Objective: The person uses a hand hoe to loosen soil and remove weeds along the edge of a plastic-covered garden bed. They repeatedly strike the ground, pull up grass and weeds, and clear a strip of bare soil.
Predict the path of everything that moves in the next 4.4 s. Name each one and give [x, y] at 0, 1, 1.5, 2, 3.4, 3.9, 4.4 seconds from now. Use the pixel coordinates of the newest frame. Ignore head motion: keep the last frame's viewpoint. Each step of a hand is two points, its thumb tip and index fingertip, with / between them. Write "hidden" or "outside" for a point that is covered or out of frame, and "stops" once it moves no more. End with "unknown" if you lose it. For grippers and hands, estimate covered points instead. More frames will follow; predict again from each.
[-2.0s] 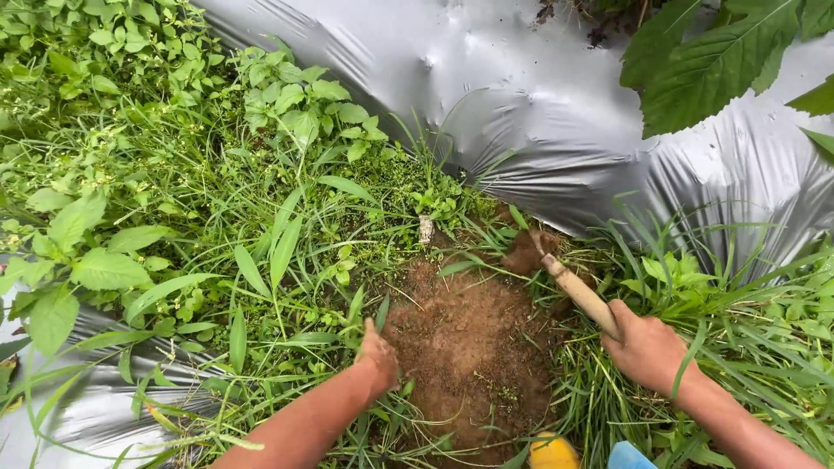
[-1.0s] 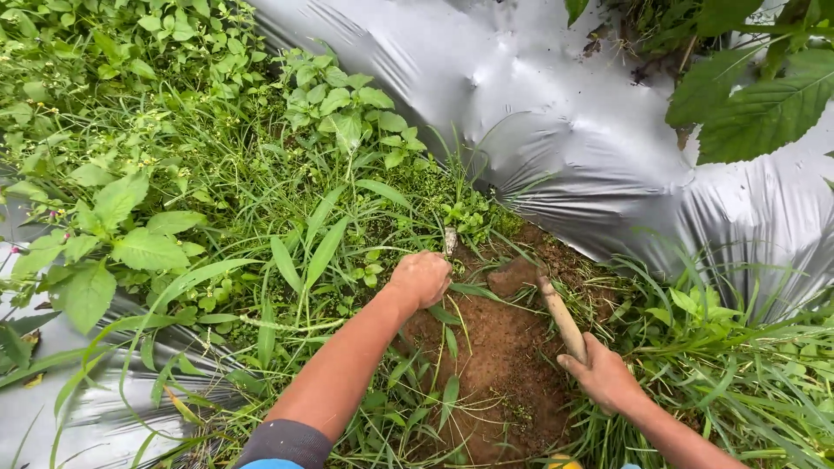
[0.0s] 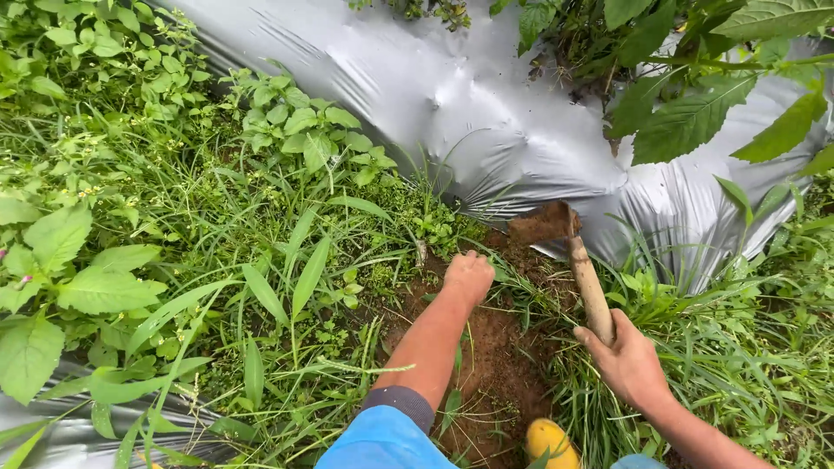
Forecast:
hand hoe with wooden handle: [580, 262] [560, 234] [495, 240] [496, 263] [466, 242] stops
left hand: [472, 283]/[484, 273] [440, 230]/[440, 212] [429, 259]/[436, 256] [421, 268]/[425, 264] [392, 283]/[405, 275] [382, 272]/[393, 263] [399, 280]/[402, 274]
right hand: [576, 332]/[592, 333] [551, 292]/[559, 294] [502, 291]/[514, 290] [502, 312]/[513, 315] [471, 294]/[481, 293] [468, 285]/[477, 285] [468, 290]/[475, 289]

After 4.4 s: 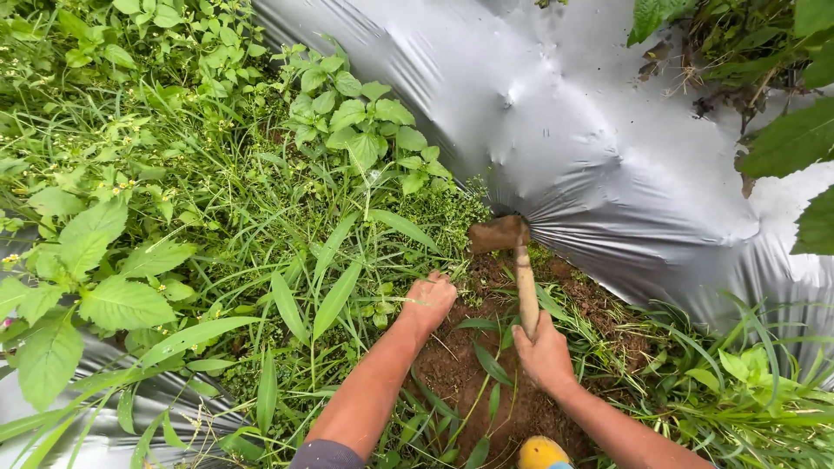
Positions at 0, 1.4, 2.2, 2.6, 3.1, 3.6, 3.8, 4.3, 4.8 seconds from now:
hand hoe with wooden handle: [523, 267] [518, 282] [503, 291] [495, 313] [522, 296] [495, 315] [508, 303] [477, 314] [471, 295]
left hand: [439, 295]/[444, 286] [415, 329]/[427, 330] [409, 364]/[424, 345] [425, 338]/[452, 308] [417, 359]/[425, 346] [412, 378]/[430, 360] [409, 394]/[435, 378] [410, 393]/[429, 377] [424, 377]/[419, 370]
right hand: [514, 327]/[524, 325] [505, 337]/[516, 327] [498, 346]/[504, 336] [493, 372]/[498, 360] [506, 351]/[512, 343] [503, 373]/[508, 361] [498, 358]/[505, 347] [483, 368]/[489, 356] [476, 347]/[482, 343]

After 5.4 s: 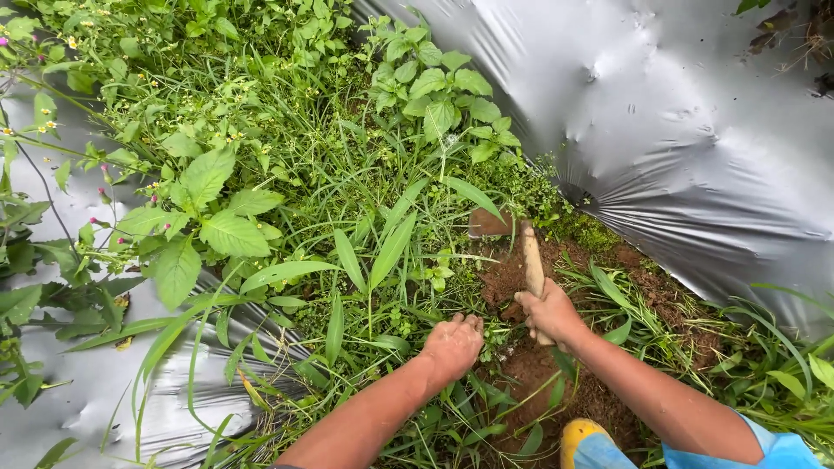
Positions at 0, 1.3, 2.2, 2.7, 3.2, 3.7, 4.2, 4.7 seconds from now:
hand hoe with wooden handle: [529, 251] [516, 286] [510, 269] [499, 289] [531, 348] [558, 284] [529, 306] [543, 332]
left hand: [472, 344]/[479, 328] [457, 362]/[486, 336] [463, 362]/[485, 342] [461, 365]/[486, 345] [452, 369]/[489, 348] [457, 379]/[497, 349] [462, 377]/[495, 349] [474, 372]/[508, 345]
right hand: [522, 298]/[528, 294] [525, 335]/[531, 315] [515, 321]/[521, 303] [522, 345]/[523, 324] [559, 405]/[562, 378] [560, 349]/[566, 333] [556, 361]/[555, 333] [579, 385]/[582, 345]

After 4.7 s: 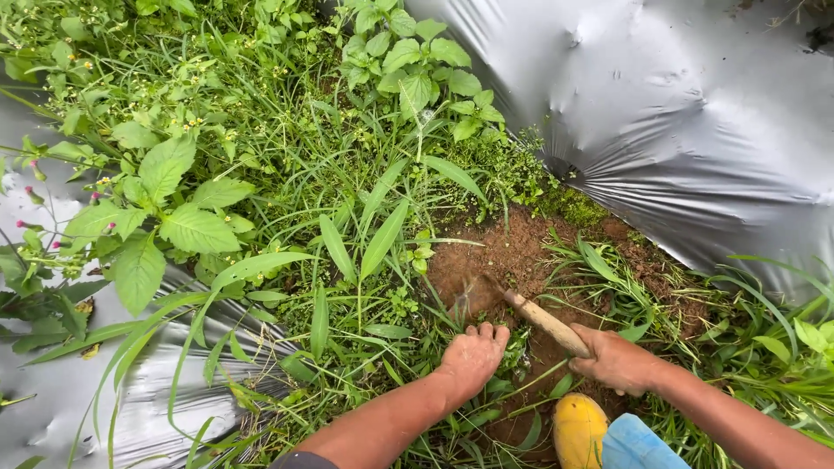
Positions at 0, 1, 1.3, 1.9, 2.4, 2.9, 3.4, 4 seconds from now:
hand hoe with wooden handle: [532, 313] [737, 269] [830, 248] [712, 265] [546, 288] [500, 285] [485, 280] [474, 264]
clump of long grass and weeds: hidden hidden hidden hidden [404, 371] [392, 366] [356, 354] [365, 362]
left hand: [464, 356]/[498, 327] [655, 277]/[642, 265] [632, 282]/[618, 257] [553, 298]/[548, 287] [549, 426]/[530, 416] [446, 392]/[461, 387] [429, 392]/[416, 335] [411, 382]/[454, 362]
right hand: [569, 364]/[571, 323] [775, 347]/[793, 341] [800, 348]/[828, 344] [729, 352]/[743, 349] [570, 351]/[580, 336] [510, 336]/[523, 332] [497, 331]/[515, 305] [477, 315]/[489, 304]

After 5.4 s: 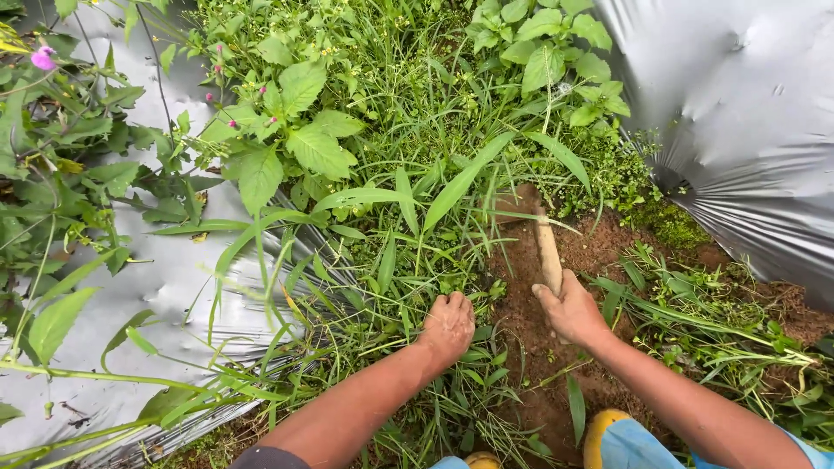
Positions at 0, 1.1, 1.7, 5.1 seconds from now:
hand hoe with wooden handle: [545, 238] [518, 272] [515, 276] [546, 314]
clump of long grass and weeds: [417, 310] [411, 307] [410, 309] [423, 329]
left hand: [463, 329]/[460, 315] [458, 327]/[463, 304] [457, 327]/[463, 304] [463, 361]/[482, 349]
right hand: [537, 294]/[545, 297] [534, 330]/[544, 321] [541, 327]/[547, 308] [556, 384]/[568, 370]

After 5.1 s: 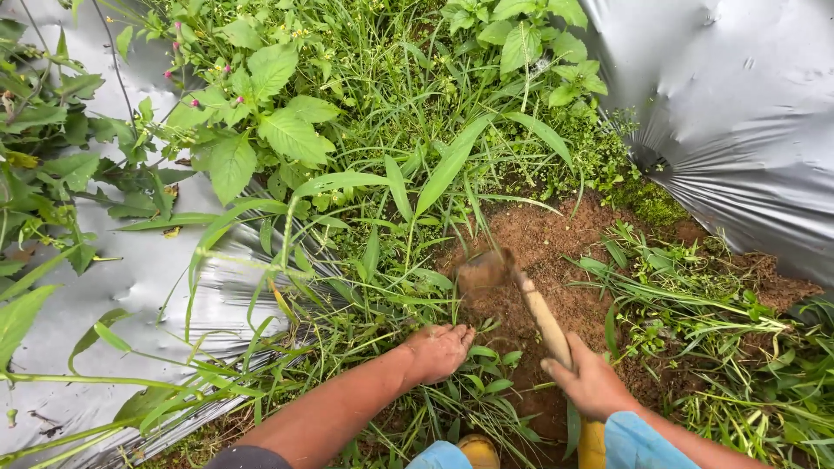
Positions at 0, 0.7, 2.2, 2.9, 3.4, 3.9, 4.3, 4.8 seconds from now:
hand hoe with wooden handle: [532, 298] [504, 274] [487, 246] [466, 273] [464, 291] [492, 323] [478, 296] [478, 295]
clump of long grass and weeds: [410, 319] [385, 314] [377, 312] [378, 311] [378, 308] [387, 292] [383, 299] [378, 325]
left hand: [452, 350]/[471, 336] [425, 351]/[431, 337] [430, 346]/[430, 339] [429, 344]/[429, 339] [427, 342]/[431, 332] [435, 327]/[440, 287] [419, 333]/[427, 302] [431, 337]/[425, 308]
right hand: [544, 366]/[555, 352] [527, 333]/[534, 316] [495, 306]/[502, 294] [488, 316]/[494, 305] [493, 351]/[501, 319] [514, 382]/[521, 358] [514, 346]/[517, 309] [519, 338]/[515, 306]

